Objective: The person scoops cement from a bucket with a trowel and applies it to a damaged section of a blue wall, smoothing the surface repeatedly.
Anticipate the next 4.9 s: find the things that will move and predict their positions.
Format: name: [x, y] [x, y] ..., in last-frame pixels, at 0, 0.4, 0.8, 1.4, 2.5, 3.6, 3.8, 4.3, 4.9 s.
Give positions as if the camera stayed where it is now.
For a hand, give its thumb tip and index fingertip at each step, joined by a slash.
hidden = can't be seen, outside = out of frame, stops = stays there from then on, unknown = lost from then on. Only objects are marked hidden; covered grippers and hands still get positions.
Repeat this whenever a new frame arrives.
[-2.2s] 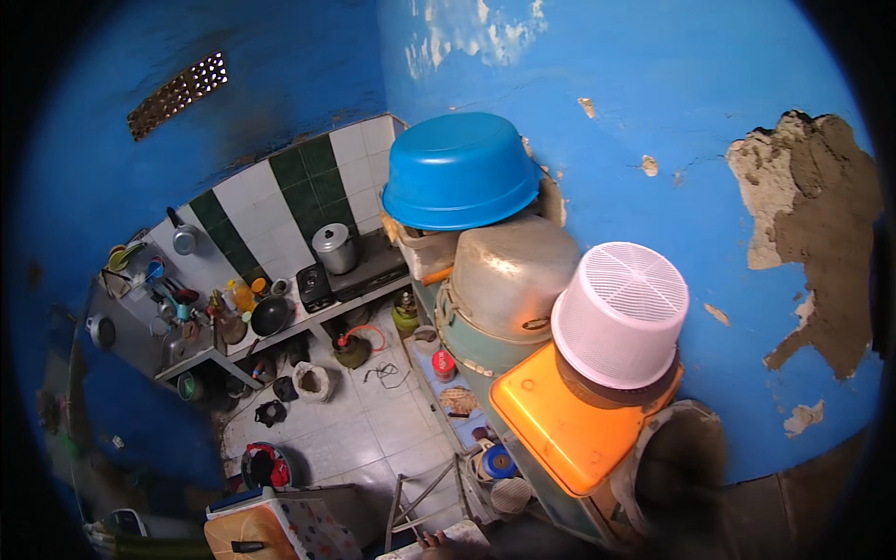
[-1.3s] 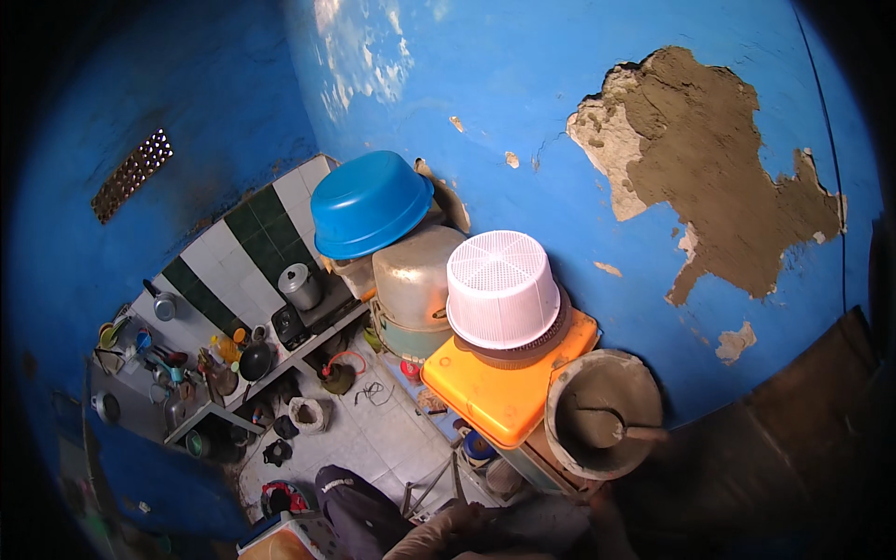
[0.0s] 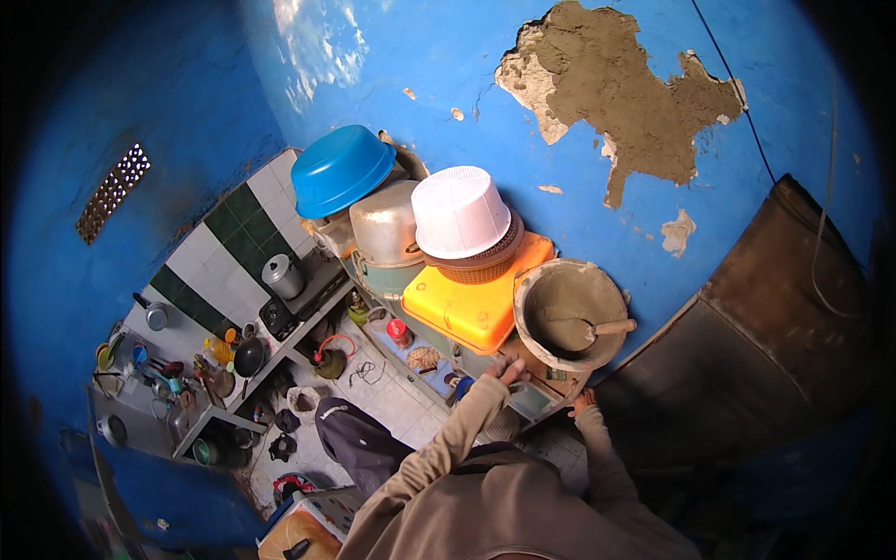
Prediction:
cement-coated bucket: [571, 315] [572, 314] [571, 315] [572, 327] [371, 366] [358, 374] [358, 376] [359, 381] [369, 380]
pointed trowel with wooden handle: [585, 332] [585, 332] [585, 332] [584, 338] [387, 328] [389, 343] [400, 359] [408, 368] [416, 378]
left hand: [520, 363]/[517, 356] [538, 335]/[528, 334] [542, 329]/[540, 329] [533, 357]/[533, 348] [380, 428]/[371, 415] [374, 429]/[360, 417] [377, 429]/[360, 415] [383, 428]/[351, 413] [385, 431]/[364, 417]
right hand: [572, 406]/[572, 386] [573, 393]/[575, 391] [637, 347]/[637, 337] [609, 352]/[610, 339] [433, 353]/[419, 328] [431, 361]/[418, 347] [436, 369]/[427, 358] [418, 350]/[425, 348] [444, 369]/[451, 367]

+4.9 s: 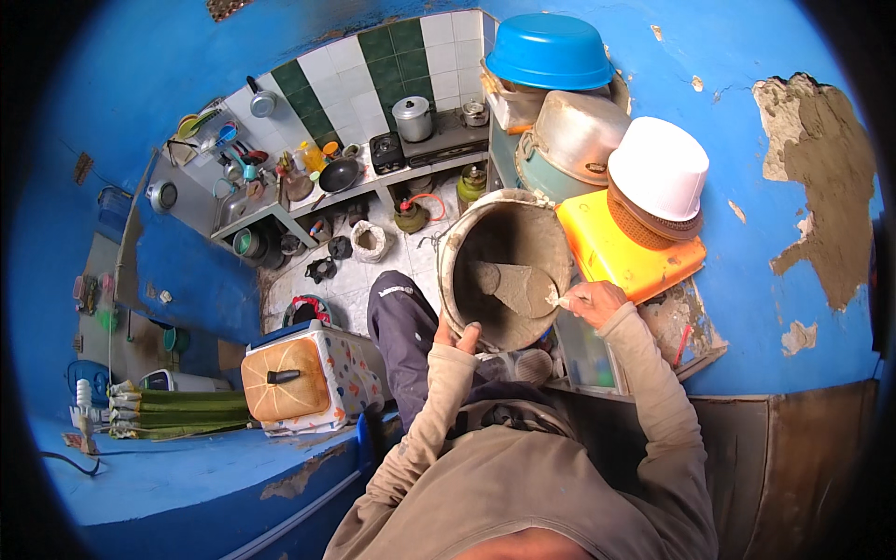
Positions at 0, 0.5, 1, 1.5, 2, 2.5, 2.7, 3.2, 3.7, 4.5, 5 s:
cement-coated bucket: [504, 270] [507, 246] [536, 216] [524, 221] [513, 239] [498, 270] [494, 283] [493, 294] stops
pointed trowel with wooden handle: [532, 291] [591, 256] [686, 230] [826, 188] [759, 267] [780, 179] [797, 179] [817, 183] [839, 210] [814, 187] [837, 193]
left hand: [477, 327]/[460, 299] [464, 299]/[463, 285] [468, 267]/[472, 256] [452, 271]/[453, 254] [458, 286]/[457, 271] [451, 315]/[450, 299] [455, 328]/[450, 309] stops
right hand: [568, 302]/[571, 303] [635, 274]/[638, 263] [744, 260]/[739, 240] [839, 240]/[831, 247] [787, 317]/[782, 318] [775, 230]/[775, 231] [791, 231]/[798, 229] [812, 219]/[809, 224] [835, 253]/[830, 252] [812, 225]/[818, 222] [835, 230]/[831, 230]

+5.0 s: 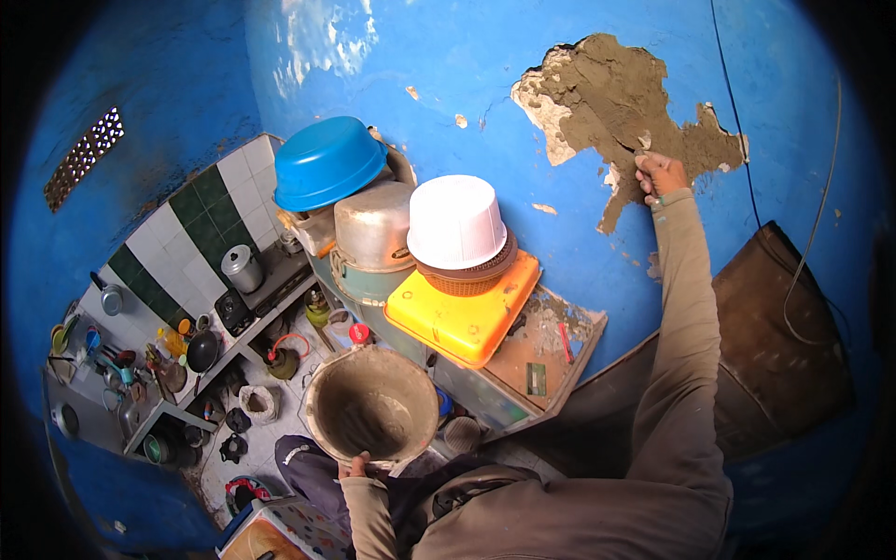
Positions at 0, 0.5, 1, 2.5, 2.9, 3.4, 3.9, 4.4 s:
pointed trowel with wooden handle: [626, 127] [618, 147] [611, 102] [614, 112] [627, 123] [571, 114] [606, 136] [589, 130]
right hand: [639, 159]/[635, 162] [630, 185]/[627, 187] [626, 148]/[632, 141] [632, 134]/[638, 151] [647, 155]/[643, 167] [567, 145]/[563, 156] [608, 162]/[597, 175] [579, 158]/[569, 168]

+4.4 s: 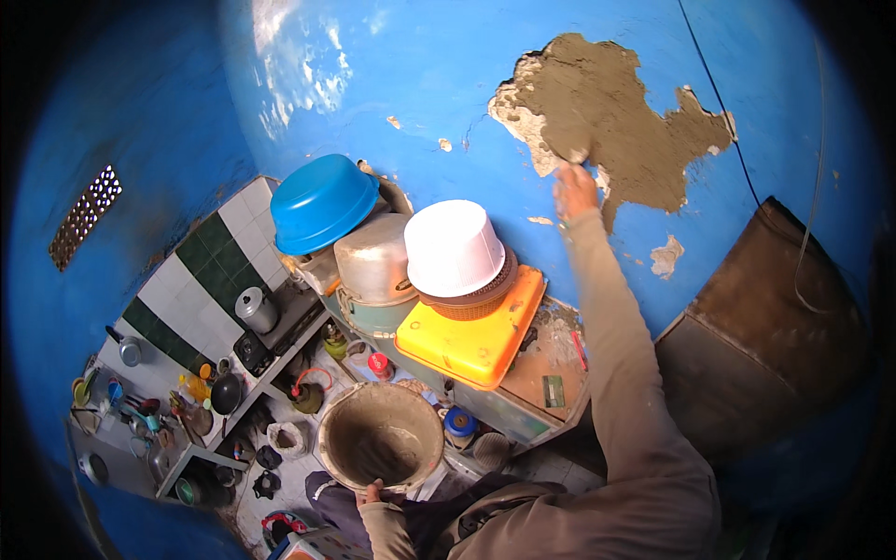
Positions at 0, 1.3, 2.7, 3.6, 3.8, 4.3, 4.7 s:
cement-coated bucket: [381, 437] [380, 439] [392, 441] [389, 423] [390, 417] [382, 411] [379, 400]
pointed trowel with wooden handle: [567, 136] [610, 165] [418, 437] [437, 395] [447, 385] [457, 353] [453, 351]
left hand: [372, 485]/[368, 480] [374, 485]/[371, 478] [399, 487]/[380, 476] [387, 479]/[374, 468] [384, 476]/[372, 463] [370, 471]/[364, 458] [370, 454]/[366, 447]
right hand: [561, 167]/[553, 178] [611, 191]/[601, 199] [450, 425]/[451, 419] [479, 384]/[476, 372] [491, 373]/[488, 360] [511, 339]/[504, 322] [510, 337]/[503, 322]

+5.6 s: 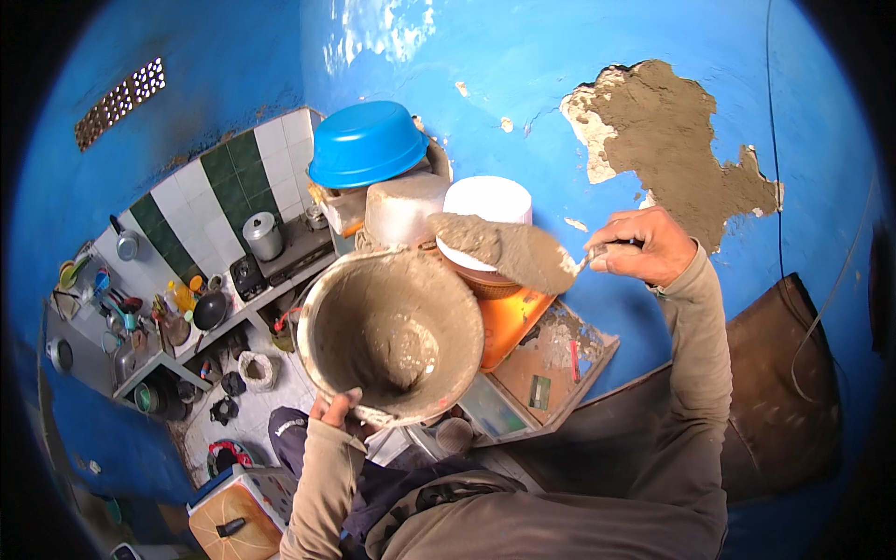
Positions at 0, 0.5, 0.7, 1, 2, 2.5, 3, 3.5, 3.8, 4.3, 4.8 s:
cement-coated bucket: [391, 336] [366, 357] [361, 363] [374, 367] [371, 393] [379, 397] [375, 398] stops
pointed trowel with wooden handle: [532, 258] [623, 155] [712, 240] [640, 258] [628, 157] [654, 192] [624, 163] [605, 155] [611, 151] [658, 194] [670, 211]
left hand: [350, 395]/[351, 383] [331, 420]/[327, 405] [332, 424]/[329, 409] [341, 419]/[339, 410] [351, 444]/[347, 437] [358, 445]/[355, 439] [354, 447]/[350, 436] [354, 446]/[349, 436] [350, 446]/[349, 441] [346, 442]/[342, 432] [352, 443]/[347, 432]
right hand: [605, 267]/[597, 249] [658, 193]/[650, 204] [725, 271]/[711, 281] [662, 301]/[655, 304] [629, 191]/[633, 197] [654, 223]/[658, 232] [627, 195]/[634, 199] [601, 190]/[610, 194] [599, 181]/[609, 183] [635, 221]/[634, 224] [651, 242]/[648, 245]

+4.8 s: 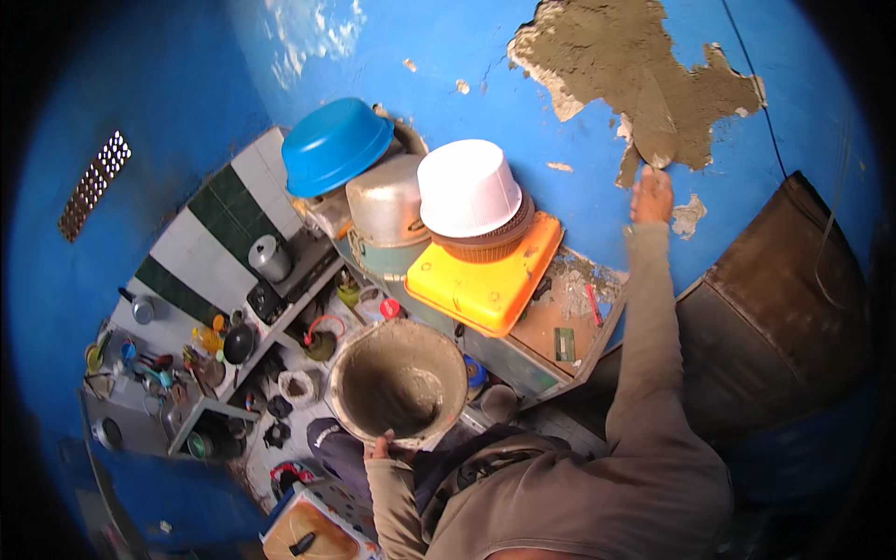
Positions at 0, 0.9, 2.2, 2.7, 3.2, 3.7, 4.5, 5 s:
cement-coated bucket: [398, 384] [414, 383] [416, 369] [415, 369] [413, 377] [410, 382] [411, 382] [363, 360]
pointed trowel with wooden handle: [654, 132] [444, 356] [483, 331] [524, 259] [544, 206] [616, 119] [624, 133] [619, 104]
left hand: [389, 436]/[383, 425] [423, 426]/[380, 407] [406, 425]/[394, 413] [404, 424]/[395, 414] [401, 429]/[394, 424] [388, 432]/[382, 424] [399, 428]/[393, 421] [351, 399]/[351, 396]
right hand: [643, 168]/[640, 172] [459, 373]/[466, 369] [529, 328]/[530, 312] [581, 264]/[582, 246] [612, 213]/[608, 199] [652, 148]/[644, 159] [660, 165]/[669, 163] [661, 117]/[668, 117]

